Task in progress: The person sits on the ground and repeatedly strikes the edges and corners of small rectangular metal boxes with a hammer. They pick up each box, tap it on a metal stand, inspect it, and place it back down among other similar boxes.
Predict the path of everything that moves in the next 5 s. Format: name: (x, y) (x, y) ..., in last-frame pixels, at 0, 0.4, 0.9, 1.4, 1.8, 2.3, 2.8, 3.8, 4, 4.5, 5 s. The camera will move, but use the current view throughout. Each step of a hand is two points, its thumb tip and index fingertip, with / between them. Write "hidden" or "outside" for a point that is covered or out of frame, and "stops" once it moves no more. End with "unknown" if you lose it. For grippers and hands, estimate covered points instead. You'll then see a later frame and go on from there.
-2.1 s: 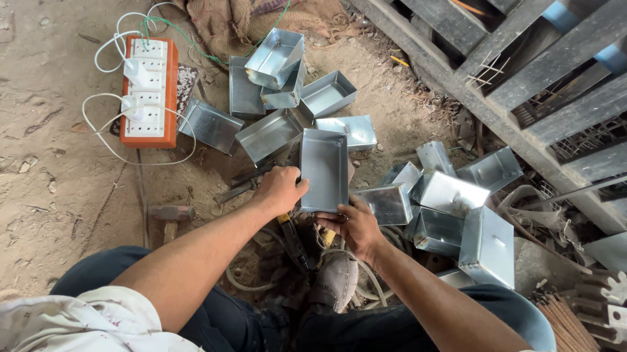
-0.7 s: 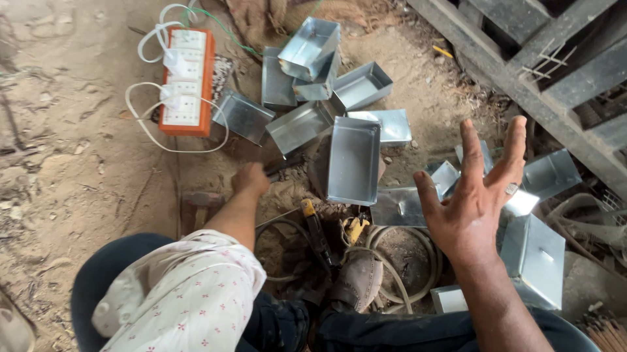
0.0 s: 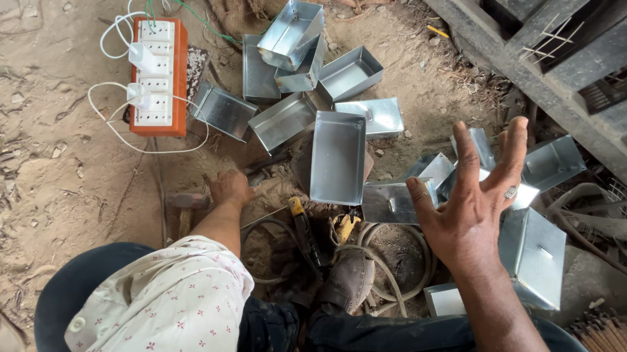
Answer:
flat steel chisel: (265, 163) (265, 163) (265, 163) (265, 163) (275, 160) (276, 163) (270, 166) (363, 213) (354, 218) (302, 170) (279, 155)
left hand: (256, 191)/(238, 183) (247, 181)/(246, 180) (253, 184)/(250, 179) (262, 172)/(260, 161) (273, 170)/(265, 166) (269, 174)/(266, 165) (259, 184)/(258, 171) (349, 204)/(350, 185) (347, 215)/(353, 192) (328, 159)/(328, 153) (289, 126)/(289, 122)
right hand: (413, 183)/(461, 127) (407, 188)/(444, 132) (402, 191)/(435, 135) (401, 190)/(432, 137) (400, 188)/(429, 137) (401, 189)/(430, 136) (396, 187)/(426, 131) (372, 198)/(391, 162) (367, 209)/(376, 176) (392, 199)/(405, 158) (415, 189)/(405, 160)

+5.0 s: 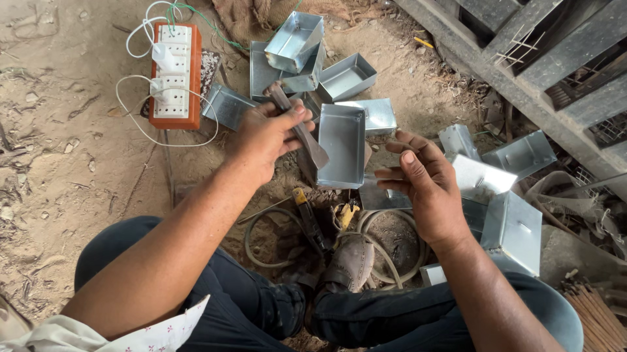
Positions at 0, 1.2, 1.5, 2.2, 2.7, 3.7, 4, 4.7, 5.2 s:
flat steel chisel: (298, 125) (283, 123) (282, 117) (277, 118) (277, 119) (281, 121) stops
left hand: (300, 110)/(300, 108) (272, 105)/(275, 104) (272, 102)/(275, 100) (268, 104)/(268, 99) (267, 105)/(269, 100) (271, 103)/(273, 100) (273, 105)/(276, 100) stops
right hand: (408, 154)/(399, 136) (406, 156)/(378, 152) (408, 156)/(375, 155) (383, 167)/(337, 179) (399, 161)/(352, 169) (436, 144)/(376, 145) (456, 137)/(392, 138) (453, 136)/(390, 137) (449, 138)/(388, 140)

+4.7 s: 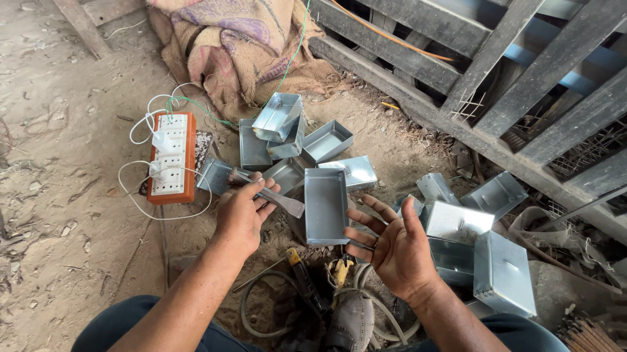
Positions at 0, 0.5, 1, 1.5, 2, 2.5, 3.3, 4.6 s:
flat steel chisel: (268, 194) (268, 194) (265, 190) (266, 190) (302, 214) (309, 219) (333, 241) (338, 235)
left hand: (260, 182)/(263, 176) (259, 181)/(263, 176) (257, 178)/(259, 173) (259, 180)/(258, 173) (307, 211)/(307, 197) (317, 223)/(317, 206) (327, 253)/(325, 245) (329, 247)/(331, 228)
right hand: (414, 197)/(364, 199) (412, 198)/(362, 202) (372, 222)/(355, 196) (372, 219)/(355, 196) (363, 224)/(351, 198) (360, 226)/(349, 199) (330, 257)/(333, 229) (336, 248)/(338, 227)

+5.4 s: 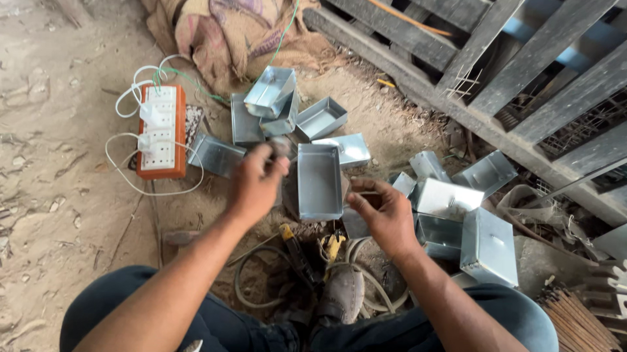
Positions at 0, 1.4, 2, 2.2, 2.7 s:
open rectangular metal box: (319, 181) (321, 187) (323, 193) (323, 195) (329, 195)
flat steel chisel: (277, 166) (251, 182) (251, 183) (250, 184) (293, 168)
left hand: (288, 159)/(287, 153) (259, 156)/(258, 154) (262, 156)/(255, 157) (264, 157)/(254, 157) (306, 179)/(296, 161)
right hand: (351, 200)/(353, 188) (321, 241)/(318, 227) (330, 239)/(323, 237) (329, 238)/(322, 238) (354, 191)/(344, 191)

